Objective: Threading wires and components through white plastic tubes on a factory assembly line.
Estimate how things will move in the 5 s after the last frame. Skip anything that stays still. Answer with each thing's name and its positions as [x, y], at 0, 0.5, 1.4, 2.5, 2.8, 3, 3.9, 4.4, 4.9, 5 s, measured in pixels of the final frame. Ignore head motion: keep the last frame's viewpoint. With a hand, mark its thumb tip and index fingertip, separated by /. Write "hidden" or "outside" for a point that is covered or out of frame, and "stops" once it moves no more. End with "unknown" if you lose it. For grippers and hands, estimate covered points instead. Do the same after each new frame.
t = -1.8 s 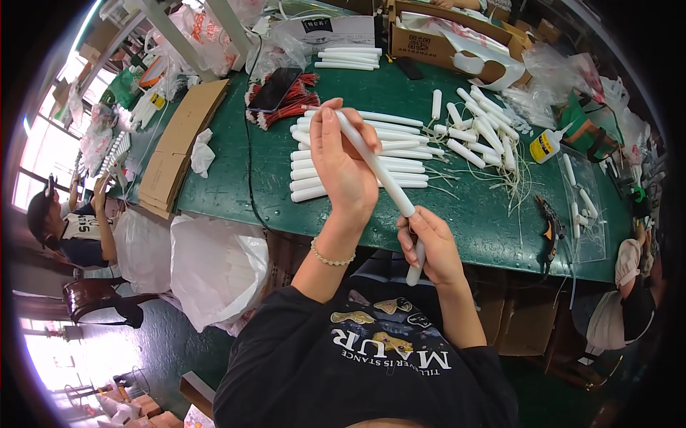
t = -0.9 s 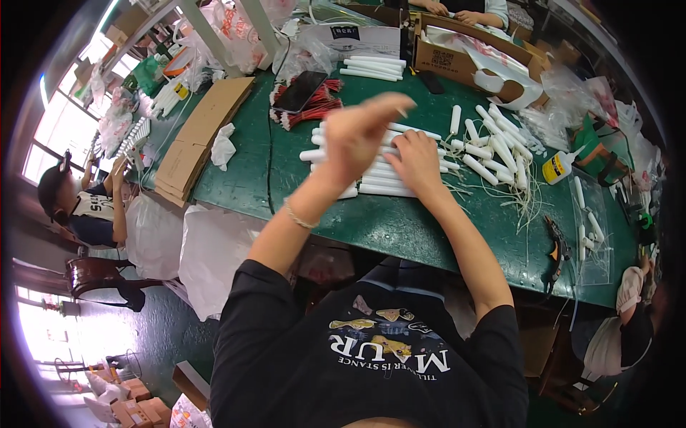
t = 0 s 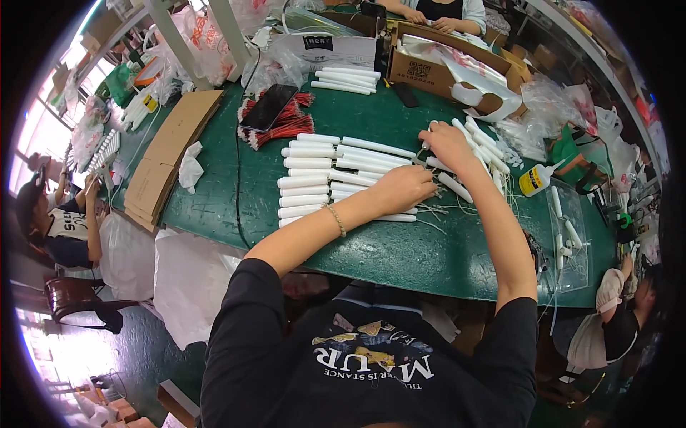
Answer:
long white plastic tube: [356, 180] [378, 187] stops
short white tube with wires: [430, 135] [509, 98] [481, 282] [467, 311] [463, 294] [469, 289] [460, 337] [440, 353] [437, 346] [437, 344]
long white plastic tube: [341, 88] [341, 88] [341, 88] [341, 88] [341, 88] [349, 88] [348, 177] [347, 195] stops
left hand: [430, 196]/[432, 189] [428, 171]/[428, 155] [430, 222]/[431, 231] [396, 203]/[392, 198] [400, 130]/[405, 126] [351, 89]/[350, 87] [329, 159]/[310, 144] [325, 179]/[315, 168] stops
right hand: [434, 142]/[429, 138] [503, 95]/[512, 87] [492, 224]/[487, 220] [455, 278]/[452, 281] [468, 258]/[462, 261] [475, 255]/[470, 257] [485, 286]/[477, 291] [474, 301]/[467, 307] [472, 297]/[464, 301] [470, 295]/[463, 300]

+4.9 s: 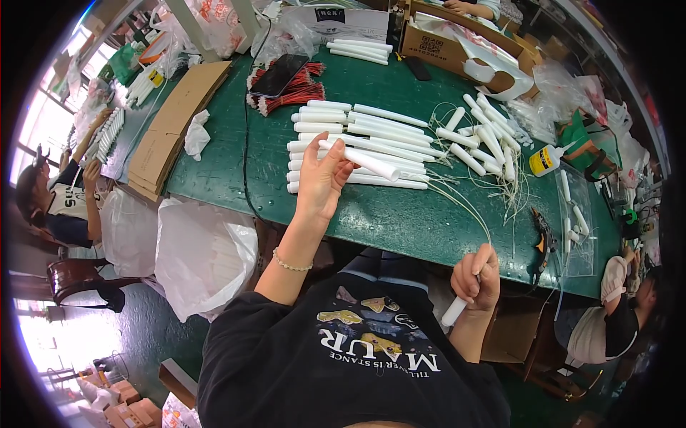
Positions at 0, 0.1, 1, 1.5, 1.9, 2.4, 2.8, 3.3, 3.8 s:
short white tube with wires: [457, 308] [457, 307] [446, 297] [455, 292] [455, 293] [451, 285] [448, 281] [430, 269] [415, 272]
long white plastic tube: [359, 158] [360, 159] [355, 154] [360, 156] [360, 156] [360, 156] [353, 152] [368, 151] [375, 153]
right hand: [486, 265]/[478, 270] [485, 264]/[477, 269] [454, 253]/[449, 258] [488, 244]/[478, 249] [491, 245]/[481, 251] unknown

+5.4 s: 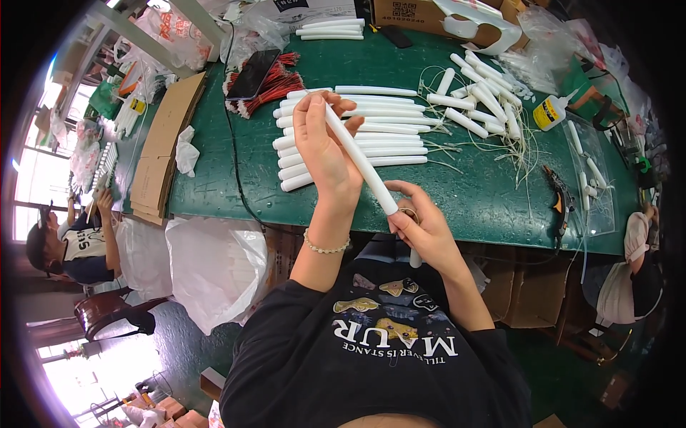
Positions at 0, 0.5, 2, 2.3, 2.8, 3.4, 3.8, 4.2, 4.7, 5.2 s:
short white tube with wires: [416, 257] [418, 256] [385, 204] [269, 141] [310, 141] [301, 150] stops
long white plastic tube: [358, 157] [347, 148] [301, 132] [223, 101] [362, 154] [368, 135] [405, 138] [380, 138] stops
short white tube with wires: hidden hidden hidden hidden hidden hidden [484, 103] [477, 57] [584, 63] [594, 229]
left hand: [313, 99]/[320, 91] [298, 96]/[305, 88] [190, 51]/[222, 31] [104, 59]/[143, 21] [465, 150]/[454, 149] [455, 144]/[444, 136] [398, 142]/[391, 139] [344, 153]/[342, 151] [346, 170]/[345, 163] [413, 254]/[428, 245]
right hand: [394, 213]/[388, 186] [393, 211]/[386, 185] [384, 210]/[392, 155] [397, 205]/[390, 180] [409, 206]/[400, 196] [418, 214]/[408, 208] [474, 105]/[474, 99] [490, 77]/[492, 67] [565, 65]/[557, 50] [570, 222]/[565, 189]

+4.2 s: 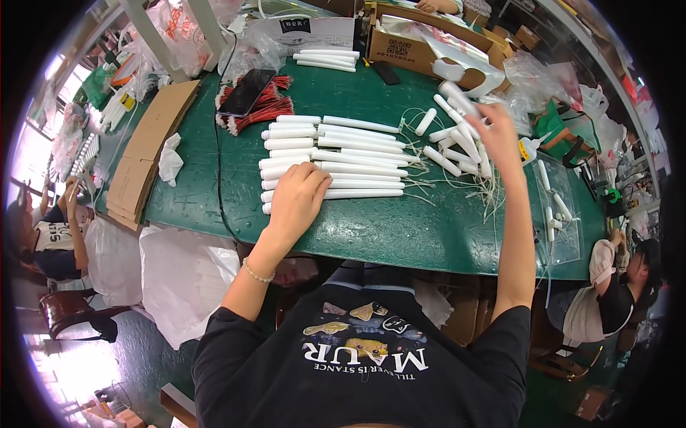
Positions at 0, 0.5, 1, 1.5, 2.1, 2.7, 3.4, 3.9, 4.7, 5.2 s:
short white tube with wires: [460, 101] [559, 110] [554, 256] [444, 323] hidden hidden hidden [471, 352] [548, 334] [570, 371]
left hand: [327, 181]/[325, 179] [328, 198]/[328, 191] [388, 279]/[401, 271] [396, 283]/[404, 288] [404, 296]/[408, 293] [391, 297]/[393, 293] [382, 288]/[386, 289] [283, 290]/[288, 285] [445, 343]/[458, 337] [266, 278]/[291, 274]
right hand: [469, 121]/[473, 111] [541, 112]/[536, 98] [532, 251]/[528, 223] [431, 330]/[433, 293] [402, 311]/[414, 285] [402, 310]/[409, 285] [407, 306]/[409, 300] [482, 317]/[478, 315] [554, 284]/[545, 272] [600, 322]/[590, 315]

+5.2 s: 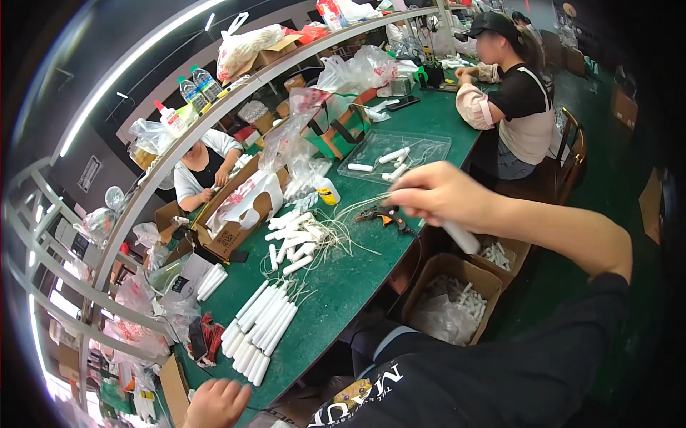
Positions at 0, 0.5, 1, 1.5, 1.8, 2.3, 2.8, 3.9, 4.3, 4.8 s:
short white tube with wires: [459, 234] [527, 240] [536, 236] [526, 230] [516, 235] [440, 282] [382, 309] [354, 307] [347, 319] [349, 348]
long white plastic tube: [214, 286] [214, 286] [214, 286] [214, 286] [214, 286] [214, 286] [214, 286] [218, 283] [234, 322] [253, 332]
left hand: [241, 400]/[246, 390] outside/[203, 422] outside/[203, 426] outside/[203, 427] [216, 417]/[212, 408] [315, 343]/[318, 331] [270, 337]/[274, 336] [207, 283]/[203, 280] [224, 323]/[224, 319] unknown
right hand: [397, 199]/[394, 208] [501, 187]/[493, 196] [512, 178]/[504, 185] [503, 172]/[494, 179] [489, 189]/[483, 193] [334, 316]/[324, 310] [358, 308]/[358, 307] [337, 278]/[339, 286] [331, 281]/[330, 289] [336, 311]/[339, 318]

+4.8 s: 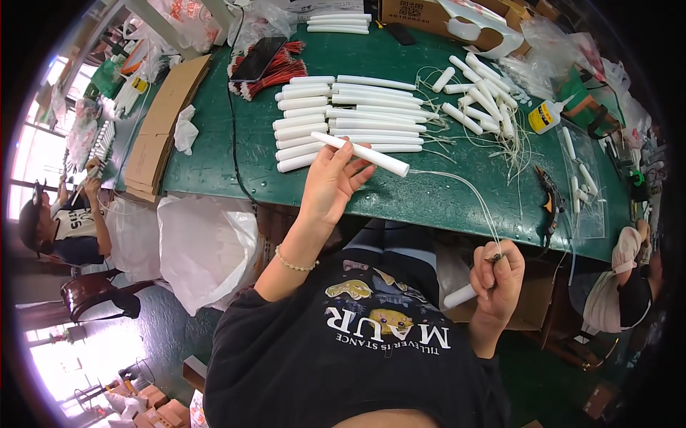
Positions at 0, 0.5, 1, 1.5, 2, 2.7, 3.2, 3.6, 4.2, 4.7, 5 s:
short white tube with wires: [462, 296] [464, 298] [465, 269] [440, 235] [422, 240] [419, 239] [421, 231] [423, 228] [418, 232] [416, 235] [413, 234]
long white plastic tube: [355, 119] [362, 153] [367, 149] [395, 131] [389, 116] [386, 120] [385, 124] [390, 129] [390, 135] [395, 146] [385, 139]
right hand: [503, 258]/[489, 260] [512, 264]/[493, 264] [459, 227]/[454, 225] [450, 187]/[440, 188] [438, 181]/[425, 188] [431, 181]/[418, 189] [427, 182]/[416, 185] [433, 181]/[420, 174] [427, 187]/[422, 172] [430, 189]/[423, 177] [432, 187]/[420, 172]

